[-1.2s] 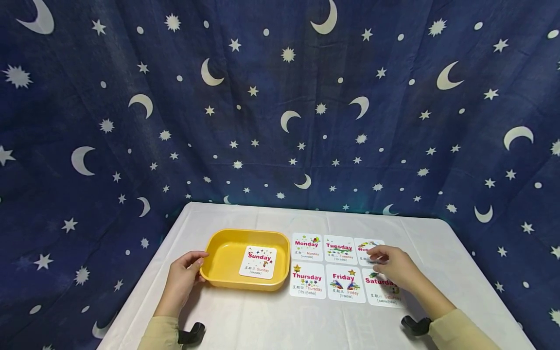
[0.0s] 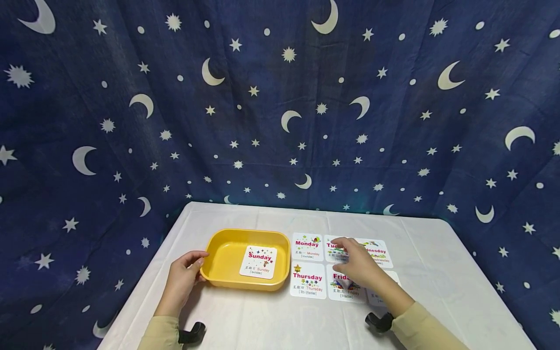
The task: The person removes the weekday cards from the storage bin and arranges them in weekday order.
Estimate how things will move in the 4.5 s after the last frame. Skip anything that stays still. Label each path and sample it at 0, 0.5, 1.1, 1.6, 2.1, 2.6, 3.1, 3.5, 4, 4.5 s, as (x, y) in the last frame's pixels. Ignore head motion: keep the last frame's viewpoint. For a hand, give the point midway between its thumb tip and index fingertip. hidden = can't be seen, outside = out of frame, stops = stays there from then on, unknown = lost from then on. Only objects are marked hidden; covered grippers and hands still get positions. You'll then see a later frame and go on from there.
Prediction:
right hand: (334, 256) (318, 253) (301, 247) (279, 248) (262, 253) (250, 259) (253, 259) (257, 260) (258, 265) (257, 268)

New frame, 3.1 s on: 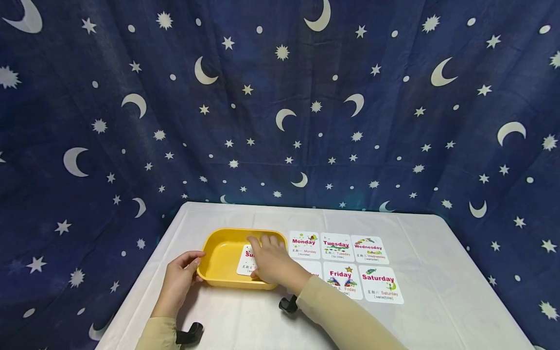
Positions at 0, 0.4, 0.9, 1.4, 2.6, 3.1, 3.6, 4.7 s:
white Sunday card: (254, 261) (253, 260) (253, 264) (251, 265) (248, 265) (249, 264) (255, 259) (288, 273)
right hand: (250, 258) (254, 259) (254, 264) (254, 267) (255, 258) (258, 252) (264, 245) (299, 259)

